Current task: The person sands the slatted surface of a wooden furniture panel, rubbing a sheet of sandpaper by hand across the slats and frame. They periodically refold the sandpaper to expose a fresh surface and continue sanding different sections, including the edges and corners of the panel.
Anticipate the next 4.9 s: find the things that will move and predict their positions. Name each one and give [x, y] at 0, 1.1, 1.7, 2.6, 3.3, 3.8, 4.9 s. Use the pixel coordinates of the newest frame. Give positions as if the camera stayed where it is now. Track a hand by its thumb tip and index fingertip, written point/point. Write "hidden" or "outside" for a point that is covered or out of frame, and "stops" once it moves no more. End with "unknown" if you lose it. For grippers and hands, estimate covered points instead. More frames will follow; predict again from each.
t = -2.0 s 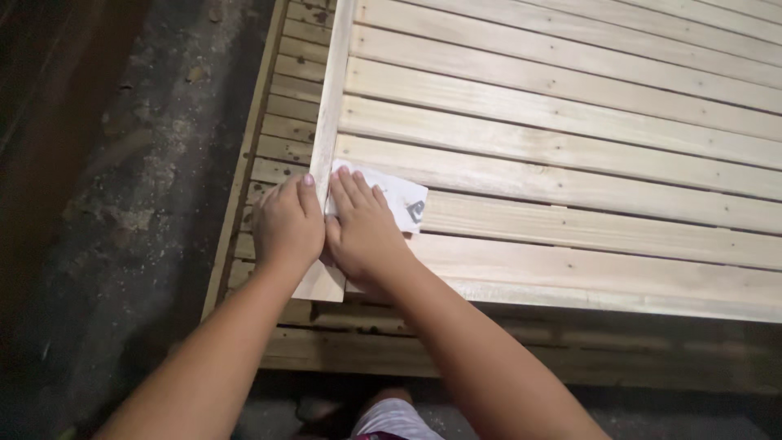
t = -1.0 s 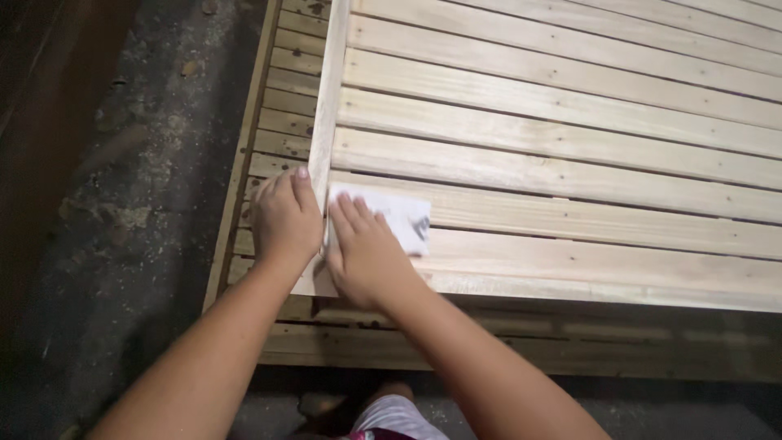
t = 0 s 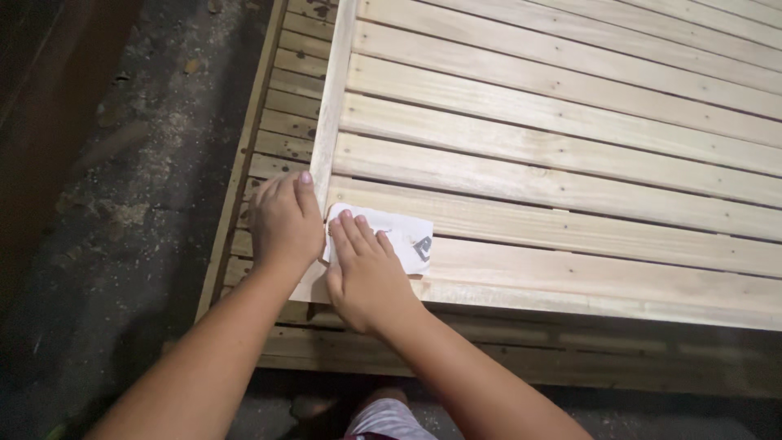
folded white-backed sandpaper sheet: [380, 238] [381, 198] [374, 222] [394, 222] [363, 227] stops
left hand: [306, 172]/[307, 174] [308, 174]/[308, 177] [306, 170]/[309, 176] [260, 200]/[255, 209] [253, 204]/[250, 213] [249, 204]/[245, 209] [253, 197]/[250, 209]
right hand: [333, 269]/[338, 222] [330, 227]/[333, 184] [376, 274]/[341, 263] [412, 266]/[366, 266] [360, 271]/[322, 266] [345, 270]/[309, 259] [398, 270]/[362, 261]

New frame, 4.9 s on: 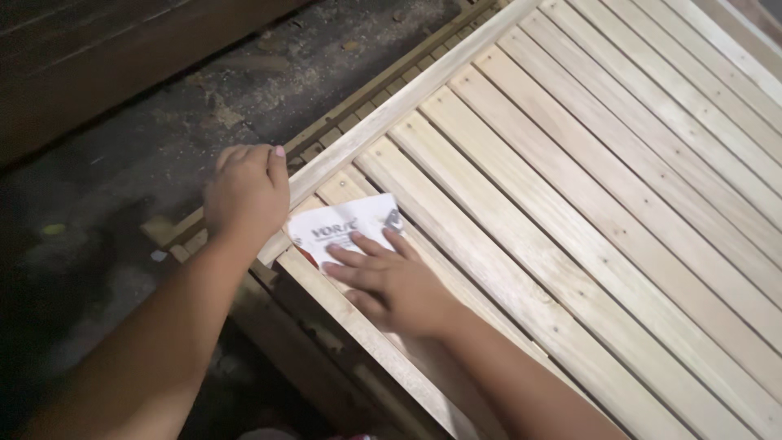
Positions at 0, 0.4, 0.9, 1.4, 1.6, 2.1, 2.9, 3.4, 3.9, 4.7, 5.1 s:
folded white-backed sandpaper sheet: [346, 232] [356, 240] [353, 266] [378, 294] [349, 264] [343, 262] [395, 283] [380, 271] [370, 262] [349, 224] [368, 233]
right hand: [351, 294]/[326, 263] [346, 286]/[337, 270] [345, 305]/[341, 277] [340, 300]/[328, 281] [309, 254]/[312, 257] [311, 278]/[303, 265] [371, 312]/[348, 291] [367, 303]/[337, 280] [359, 304]/[349, 296] [334, 241]/[320, 245] [351, 254]/[324, 222]

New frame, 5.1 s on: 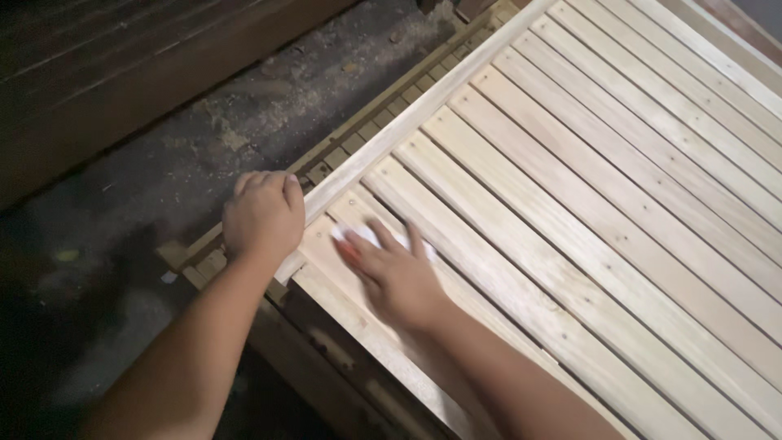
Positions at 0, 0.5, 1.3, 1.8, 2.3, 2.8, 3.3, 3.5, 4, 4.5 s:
folded white-backed sandpaper sheet: [380, 248] [392, 260] [393, 234] [476, 302] [539, 341] [416, 213] [546, 297] [409, 203] [413, 241] [383, 221]
left hand: [291, 173]/[288, 178] [293, 173]/[287, 179] [305, 193]/[299, 204] [310, 193]/[302, 204] [309, 191]/[301, 202] [305, 195]/[300, 205] [305, 198]/[297, 211] [307, 198]/[300, 211] [317, 199]/[311, 211] [352, 190]/[348, 171]
right hand: [365, 268]/[339, 239] [376, 279]/[349, 251] [371, 250]/[362, 213] [450, 304]/[463, 258] [532, 321]/[548, 305] [393, 209]/[401, 190] [536, 271]/[553, 257] [377, 192]/[395, 159] [412, 204]/[417, 213] [375, 210]/[396, 178]

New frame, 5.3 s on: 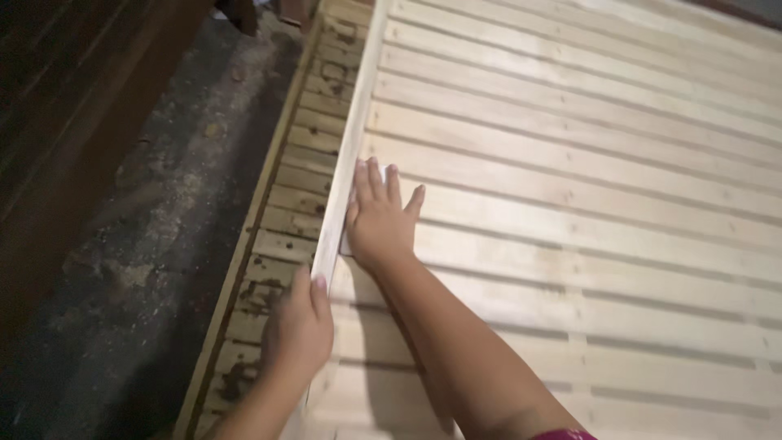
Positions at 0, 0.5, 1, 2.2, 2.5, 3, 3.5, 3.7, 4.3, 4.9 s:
folded white-backed sandpaper sheet: [369, 202] [352, 334] [380, 191] [390, 153] [384, 206] [391, 174] [380, 245] [359, 347] [431, 271] [444, 274]
left hand: [322, 279]/[316, 280] [325, 253]/[317, 241] [333, 216]/[327, 211] [331, 216]/[327, 214] [335, 206]/[331, 200] [339, 212]/[334, 207] [343, 205]/[342, 216] [344, 199]/[343, 207] [333, 199]/[331, 204] [325, 201]/[320, 201]
right hand: [355, 200]/[363, 163] [330, 335]/[340, 286] [363, 192]/[370, 157] [369, 153]/[377, 120] [358, 211]/[368, 171] [369, 177]/[378, 141] [358, 261]/[366, 215] [335, 368]/[349, 309] [425, 270]/[436, 234] [438, 269]/[453, 235]

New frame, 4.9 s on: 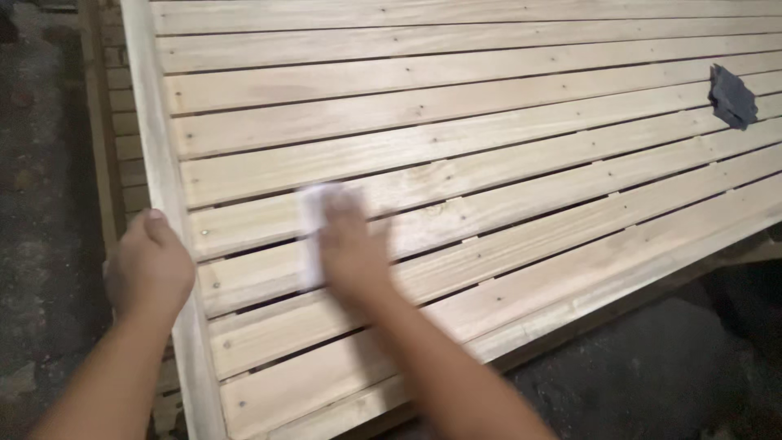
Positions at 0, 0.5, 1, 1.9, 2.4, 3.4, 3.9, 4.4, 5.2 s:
folded white-backed sandpaper sheet: [329, 232] [234, 236] [235, 230] [267, 236] [273, 215] [280, 237] [256, 163] [220, 61] [207, 79]
left hand: [155, 214]/[156, 215] [156, 219]/[160, 226] [166, 212]/[169, 212] [207, 299]/[215, 249] [221, 212]/[236, 169] [234, 207]/[264, 173] [226, 206]/[269, 179] [197, 89]/[232, 72] [180, 72]/[208, 110]
right hand: [321, 230]/[321, 191] [226, 269]/[219, 224] [212, 257]/[207, 208] [249, 255]/[241, 213] [255, 235]/[249, 195] [264, 259]/[257, 219] [236, 196]/[251, 159] [193, 83]/[202, 53] [283, 215]/[311, 215]

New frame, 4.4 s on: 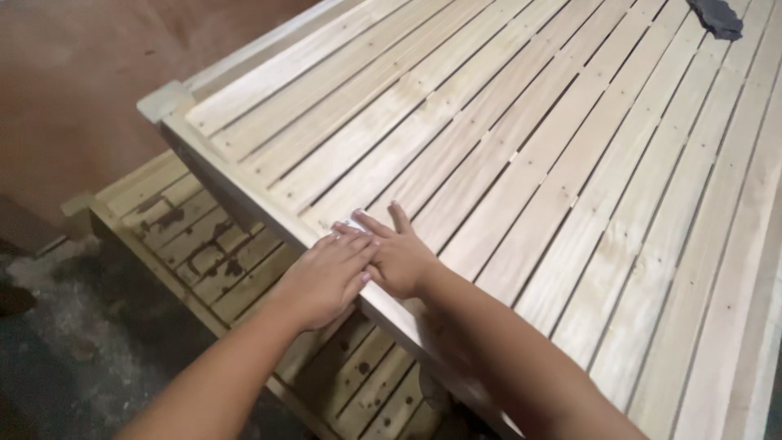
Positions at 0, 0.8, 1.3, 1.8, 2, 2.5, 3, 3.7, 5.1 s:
folded white-backed sandpaper sheet: [360, 240] [367, 263] [501, 373] [343, 248] [390, 291] [371, 270] [354, 250] [502, 397] outside
left hand: [367, 277]/[372, 241] [350, 273]/[384, 287] [489, 401]/[516, 417] [322, 253]/[351, 271] [368, 304]/[402, 323] [524, 428]/[561, 434] [327, 259]/[360, 273] [475, 416]/[512, 435] outside
right hand: [356, 273]/[335, 240] [520, 339]/[532, 323] [565, 380]/[597, 372] [544, 383]/[573, 380] [544, 382]/[574, 377] [563, 384]/[607, 375] [535, 388]/[581, 400] outside outside

